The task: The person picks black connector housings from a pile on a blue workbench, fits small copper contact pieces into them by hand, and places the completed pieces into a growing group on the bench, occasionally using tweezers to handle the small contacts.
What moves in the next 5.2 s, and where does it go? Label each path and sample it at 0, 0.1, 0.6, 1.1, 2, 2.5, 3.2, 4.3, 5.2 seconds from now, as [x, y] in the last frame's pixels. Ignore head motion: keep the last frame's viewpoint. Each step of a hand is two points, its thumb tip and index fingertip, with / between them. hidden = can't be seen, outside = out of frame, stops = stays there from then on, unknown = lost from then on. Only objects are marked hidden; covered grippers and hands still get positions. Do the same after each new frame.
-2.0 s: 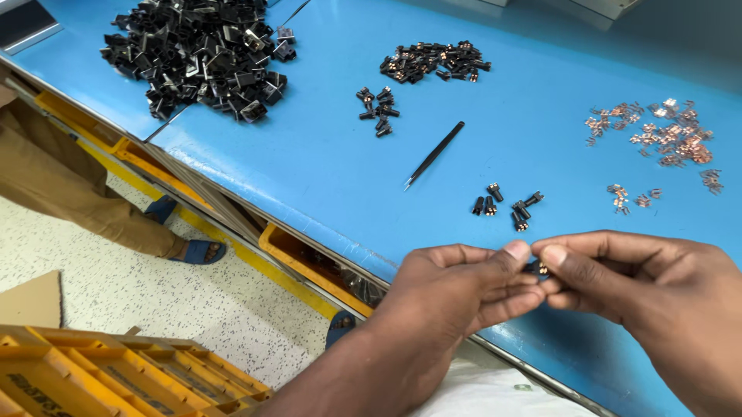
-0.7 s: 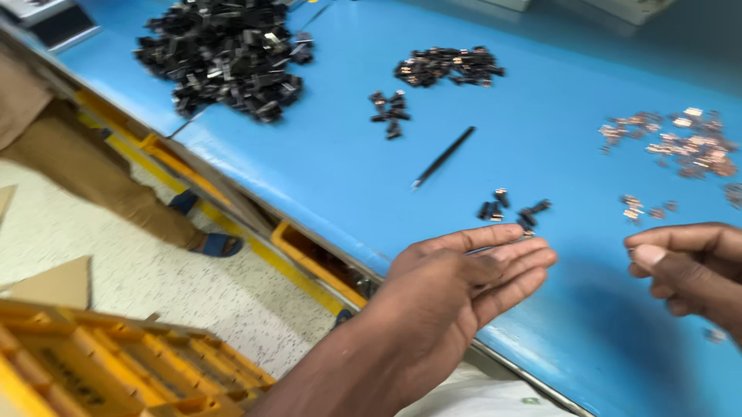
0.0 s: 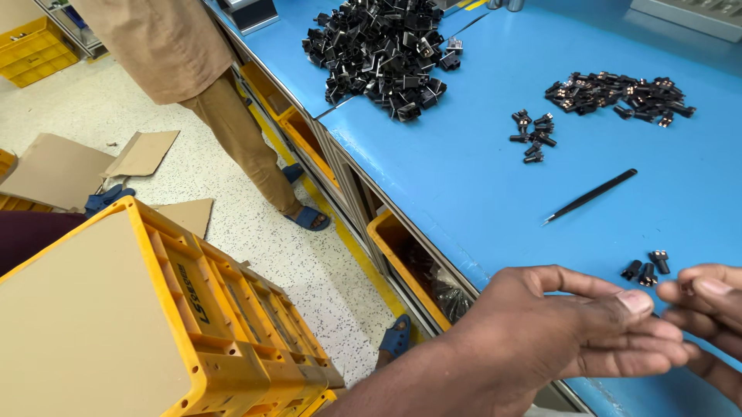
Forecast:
black connector housing: hidden hidden [701, 278] outside [684, 333] [643, 319] hidden hidden hidden
black connector housing: hidden hidden [574, 326] [611, 370] [623, 365] [557, 314] outside outside outside
small copper contact: [689, 286] [691, 285] [725, 281] outside hidden hidden hidden hidden hidden
left hand: [624, 295]/[638, 310] [636, 298]/[654, 310] [662, 275]/[691, 281] [741, 357]/outside outside [561, 286]/[575, 291] outside outside [739, 380]/[699, 365]
right hand: [713, 290]/[696, 294] [717, 287]/[697, 288] outside/[736, 279] outside outside outside outside outside outside

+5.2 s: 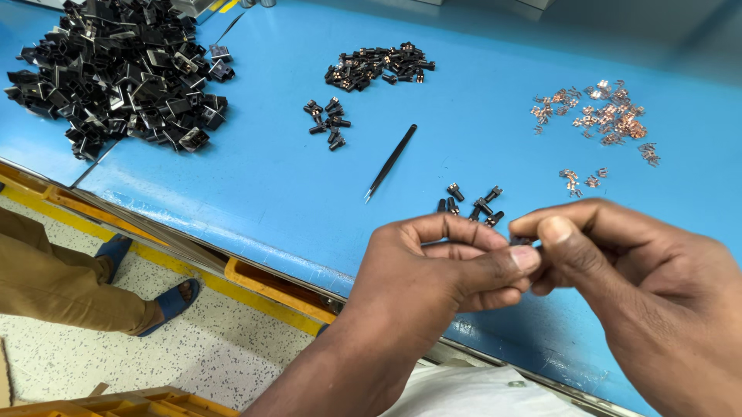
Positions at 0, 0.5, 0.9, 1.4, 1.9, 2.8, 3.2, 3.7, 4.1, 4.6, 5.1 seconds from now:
small cluster of assembled black connectors: [470, 204] [468, 207] [433, 178] stops
handful of black connector housings: hidden hidden hidden hidden hidden [488, 259] [454, 282] [456, 308] stops
black connector housing: hidden hidden hidden hidden hidden hidden hidden [496, 249] [504, 249] [515, 245] [517, 248]
left hand: [517, 256]/[498, 256] [463, 242]/[470, 242] outside unknown
right hand: [545, 232]/[526, 230] [500, 203]/[503, 192] [561, 216]/[563, 200] [546, 222]/[542, 222] [547, 226]/[541, 221] [533, 257]/[538, 245] [533, 238]/[531, 232] [662, 184]/[647, 172] [621, 234]/[589, 207] [626, 262]/[632, 254] [613, 293]/[617, 285]

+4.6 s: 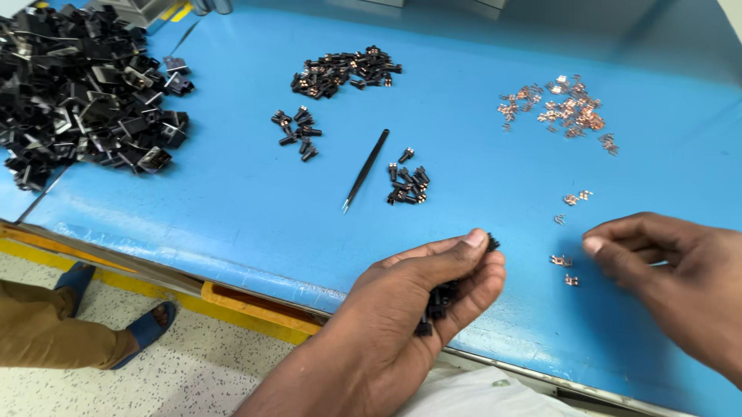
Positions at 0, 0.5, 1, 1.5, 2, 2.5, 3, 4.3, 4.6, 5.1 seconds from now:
handful of black connector housings: [438, 303] [439, 308] [429, 299] [425, 300] [438, 303] [450, 303] [463, 296] [412, 283] [418, 267] [436, 267]
black connector housing: [492, 242] [499, 247] [483, 240] [480, 240] [503, 243] [519, 244] [544, 228] [488, 218] [480, 202] [480, 202]
small copper contact: hidden hidden hidden hidden [622, 281] [601, 251] [563, 200] hidden hidden hidden
small copper contact: hidden hidden [585, 300] [590, 273] [606, 280] stops
left hand: [470, 235]/[479, 253] [474, 235]/[487, 255] [462, 229]/[478, 249] [459, 229]/[473, 247] [480, 234]/[493, 252] [495, 234]/[510, 250] [511, 221]/[534, 227] [407, 239]/[422, 240] [405, 219]/[434, 235] [435, 215]/[466, 231]
right hand: [593, 246]/[598, 238] [584, 276]/[587, 268] [578, 259]/[586, 251] [606, 285]/[612, 272] [634, 286]/[639, 266] [654, 287]/[647, 272] [597, 200]/[581, 207] [488, 215]/[493, 215] [540, 242]/[565, 236] [541, 257]/[546, 248]

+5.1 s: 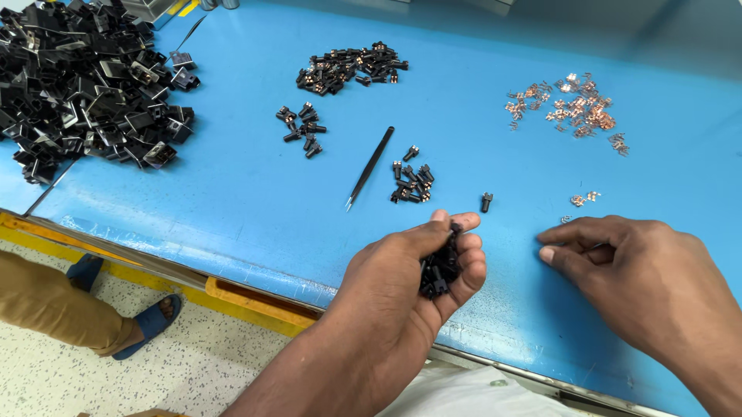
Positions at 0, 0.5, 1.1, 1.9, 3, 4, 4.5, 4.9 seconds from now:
handful of black connector housings: [439, 266] [443, 281] [438, 287] [432, 295] [443, 288] [443, 283] [447, 293] [442, 281]
black connector housing: hidden [489, 220] [515, 225] [500, 245] hidden hidden hidden [486, 239]
black connector housing: hidden hidden hidden hidden [492, 239] [513, 218] [514, 231] [514, 263]
small copper contact: hidden [543, 211] [524, 215] hidden hidden hidden hidden hidden
small copper contact: [566, 219] hidden hidden hidden hidden [526, 210] hidden hidden
left hand: [440, 214]/[471, 231] [468, 212]/[488, 225] [484, 223]/[508, 232] [435, 244]/[454, 261] [477, 231]/[491, 245] [490, 221]/[507, 216] [474, 242]/[490, 245] [451, 230]/[480, 246]
right hand: [547, 259]/[552, 249] [568, 204]/[541, 205] [549, 212]/[524, 208] [512, 242]/[514, 244] [577, 228]/[576, 211] [560, 198]/[529, 215] [530, 219]/[519, 218] [606, 220]/[600, 207]

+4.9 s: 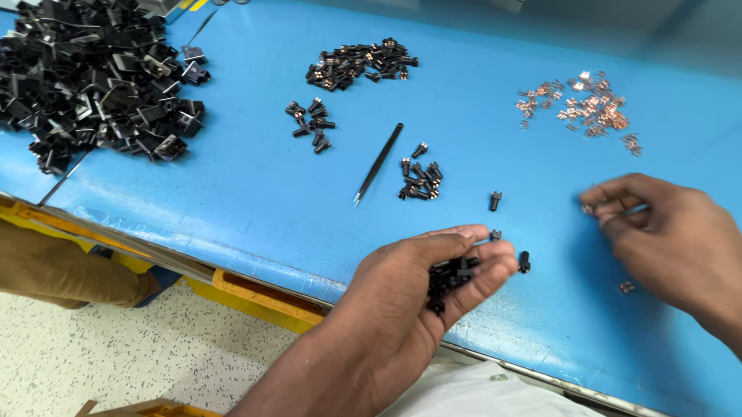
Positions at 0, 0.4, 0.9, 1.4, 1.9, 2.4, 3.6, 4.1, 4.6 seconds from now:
handful of black connector housings: [450, 279] [455, 282] [456, 283] [464, 286] [463, 290] [461, 290] [450, 291] [451, 301] [438, 330]
black connector housing: hidden hidden hidden [508, 231] [517, 233] [526, 217] [536, 214] stops
black connector housing: hidden hidden hidden hidden hidden hidden hidden [534, 241] [546, 299]
small copper contact: hidden [591, 260] [569, 240] [539, 211] hidden hidden hidden hidden hidden
small copper contact: hidden [546, 261] [546, 261] [546, 261] [546, 261] [546, 261] hidden [539, 238] hidden
left hand: [460, 227]/[489, 244] [464, 213]/[485, 250] [475, 224]/[492, 247] [488, 219]/[514, 238] [493, 221]/[516, 241] [456, 215]/[503, 257] [471, 229]/[494, 237] [506, 247]/[527, 250] [509, 289]/[518, 289]
right hand: [617, 221]/[611, 208] [613, 254]/[614, 239] [587, 266]/[593, 253] [571, 209]/[534, 213] [550, 214]/[517, 228] [539, 208]/[536, 207] [555, 270]/[557, 253] [573, 230]/[550, 224] [564, 274]/[534, 279]

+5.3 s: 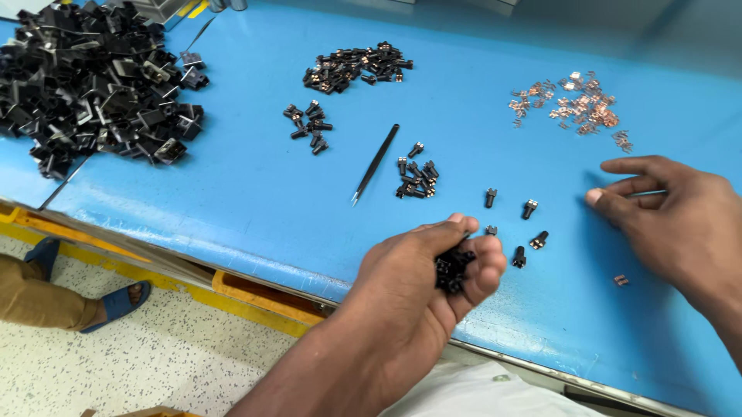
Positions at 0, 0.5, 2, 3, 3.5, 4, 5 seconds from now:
handful of black connector housings: [452, 269] [447, 270] [465, 264] [450, 277] [468, 290] [445, 293] [398, 275]
black connector housing: hidden [478, 216] [509, 227] [540, 214] [540, 214] hidden hidden
small copper contact: [620, 280] [620, 280] [620, 280] [620, 280] [579, 262] [517, 235] hidden
left hand: [447, 221]/[470, 238] [458, 214]/[482, 223] [490, 201]/[498, 239] [440, 212]/[471, 241] [495, 205]/[509, 239] [492, 209]/[511, 229] [378, 220]/[406, 239]
right hand: [596, 196]/[608, 180] [561, 201]/[537, 209] [545, 222]/[519, 224] [635, 255]/[639, 249] [608, 234]/[586, 234] [542, 221]/[516, 229] [488, 184]/[492, 164]

